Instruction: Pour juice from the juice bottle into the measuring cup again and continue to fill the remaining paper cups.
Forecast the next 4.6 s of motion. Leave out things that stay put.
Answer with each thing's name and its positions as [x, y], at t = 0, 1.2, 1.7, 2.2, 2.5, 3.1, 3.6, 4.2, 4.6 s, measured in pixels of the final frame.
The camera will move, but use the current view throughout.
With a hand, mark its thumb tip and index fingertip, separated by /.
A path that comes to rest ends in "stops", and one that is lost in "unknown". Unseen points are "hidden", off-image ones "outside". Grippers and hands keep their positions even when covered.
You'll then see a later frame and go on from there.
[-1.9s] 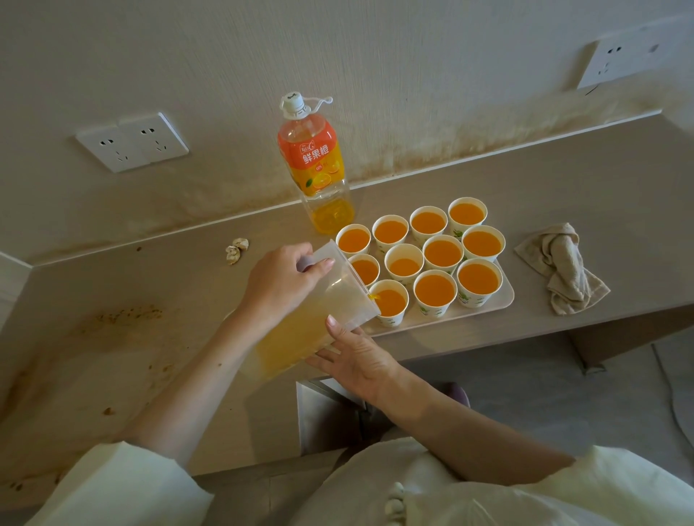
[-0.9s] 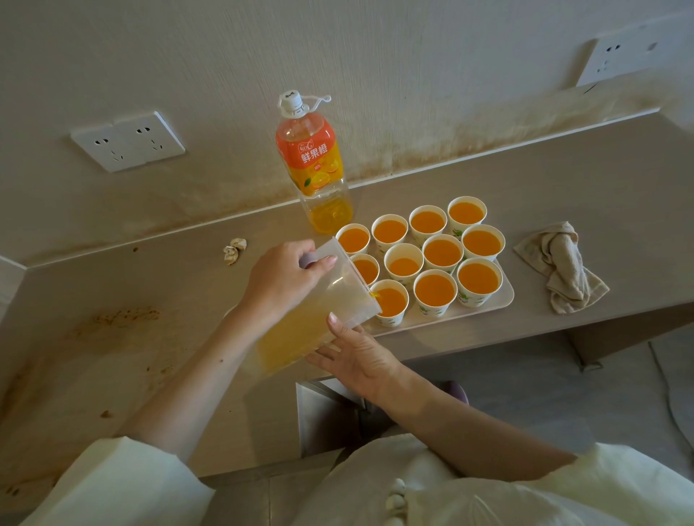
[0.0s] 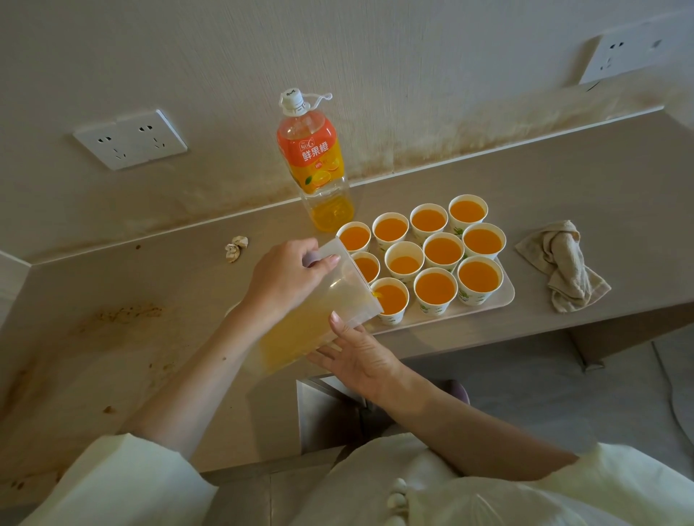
translucent plastic measuring cup: [311, 307] [311, 307] [313, 308] [311, 308] [320, 287] [343, 262] [348, 254] stops
left hand: [336, 251]/[307, 270] [335, 252]/[304, 269] [329, 258]/[296, 274] [316, 257]/[290, 278] [323, 234]/[295, 256] [355, 207]/[328, 225] [365, 200]/[342, 211] stops
right hand: [325, 319]/[319, 304] [324, 319]/[317, 302] [323, 319]/[320, 303] [318, 317]/[323, 299] [329, 295]/[343, 278] [361, 266]/[349, 260] [365, 251]/[353, 253] stops

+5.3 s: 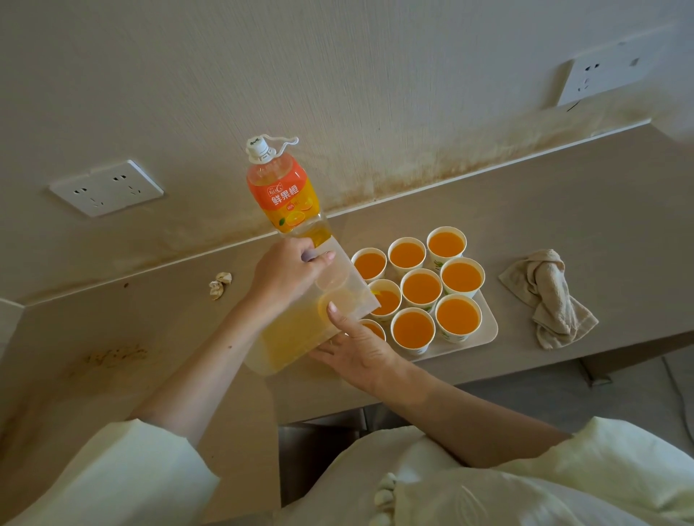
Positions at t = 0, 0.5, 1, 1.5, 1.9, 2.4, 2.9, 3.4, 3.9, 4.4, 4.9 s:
left hand: [331, 250]/[303, 265] [329, 250]/[301, 265] [331, 250]/[305, 265] [334, 251]/[306, 266] [336, 250]/[311, 266] [336, 250]/[312, 267] [336, 252]/[312, 268] [335, 250]/[311, 266] [334, 253]/[309, 269] [330, 253]/[303, 267] [306, 256]/[285, 275]
right hand: [324, 308]/[317, 300] [322, 310]/[315, 302] [324, 312]/[317, 302] [326, 313]/[319, 303] [328, 311]/[321, 302] [329, 314]/[321, 304] [329, 314]/[323, 305] [329, 314]/[322, 304] [327, 314]/[323, 307] [326, 311]/[320, 303] [313, 320]/[315, 301]

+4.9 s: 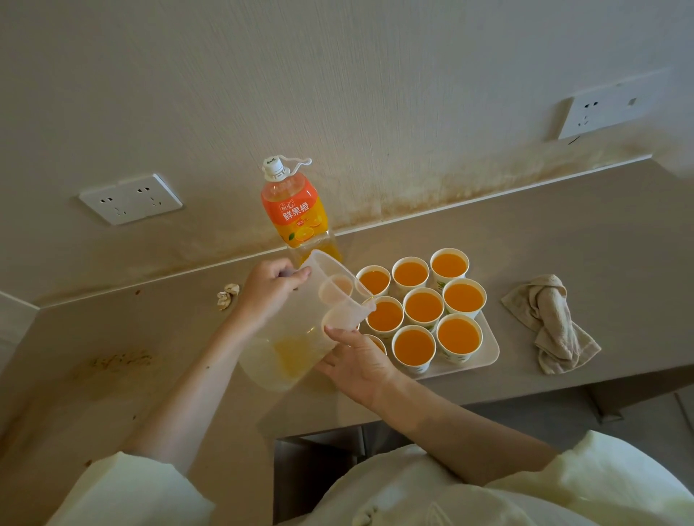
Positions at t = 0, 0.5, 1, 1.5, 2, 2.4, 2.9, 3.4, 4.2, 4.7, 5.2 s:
translucent plastic measuring cup: [306, 321] [262, 331] [282, 303] [356, 258] [394, 240] [395, 241] [399, 240] [398, 240] [393, 256] [402, 266] [405, 266]
left hand: [312, 268]/[291, 286] [256, 271]/[238, 296] [285, 246]/[261, 267] [371, 205]/[346, 218] [421, 194]/[393, 202] [425, 197]/[403, 201] [434, 199]/[412, 205] [429, 198]/[405, 208] [417, 208]/[387, 218] [437, 225]/[406, 232] [442, 225]/[417, 233]

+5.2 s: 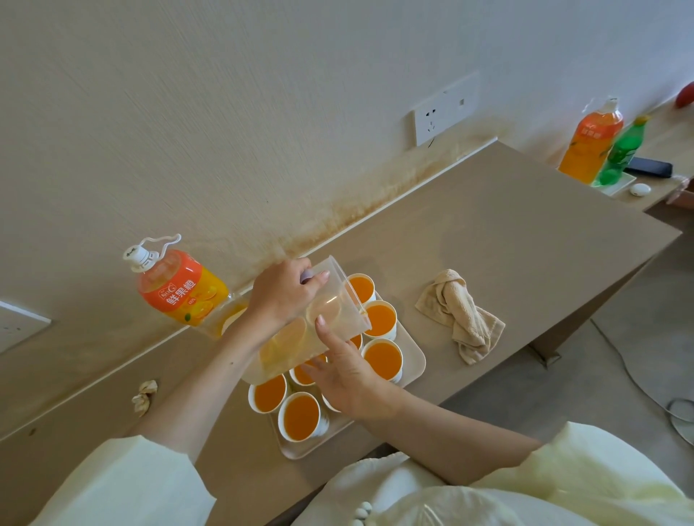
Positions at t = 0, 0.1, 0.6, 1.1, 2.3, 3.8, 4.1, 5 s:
translucent plastic measuring cup: [301, 320] [302, 320] [300, 318] [302, 319] [256, 344] [250, 324] [251, 324] [245, 335]
left hand: [324, 269]/[299, 287] [325, 269]/[300, 287] [328, 268]/[304, 284] [332, 268]/[307, 284] [256, 285]/[231, 308] [273, 269]/[253, 287] [276, 268]/[257, 287] [248, 278]/[224, 300]
right hand: [309, 319]/[316, 317] [311, 317]/[316, 316] [312, 318]/[317, 319] [315, 320]/[318, 319] [276, 350]/[295, 339] [267, 323]/[269, 325] [272, 321]/[272, 325] [258, 341]/[274, 328]

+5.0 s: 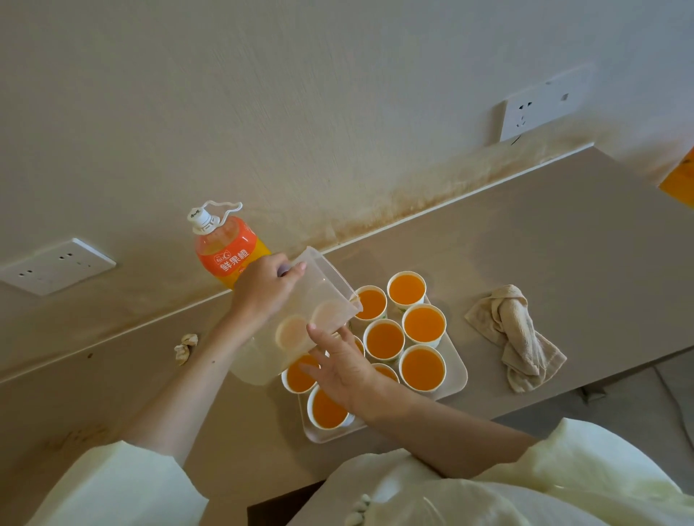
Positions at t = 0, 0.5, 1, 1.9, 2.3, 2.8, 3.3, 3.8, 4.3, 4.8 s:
translucent plastic measuring cup: [292, 317] [247, 358] [223, 414] [263, 383] [264, 373] [263, 365] [264, 357] [239, 390] [232, 344] [308, 234]
left hand: [303, 259]/[277, 279] [239, 298]/[218, 322] [214, 352]/[187, 379] [292, 318]/[268, 340] [304, 310]/[280, 331] [317, 307]/[292, 327] [319, 305]/[293, 323] [227, 333]/[209, 361] [176, 315]/[177, 341] [253, 237]/[265, 251]
right hand: [304, 326]/[318, 313] [273, 377]/[288, 344] [249, 421]/[241, 406] [282, 400]/[281, 389] [288, 391]/[277, 382] [282, 387]/[273, 373] [278, 383]/[275, 367] [234, 420]/[269, 375] [244, 386]/[269, 328] [335, 272]/[344, 225]

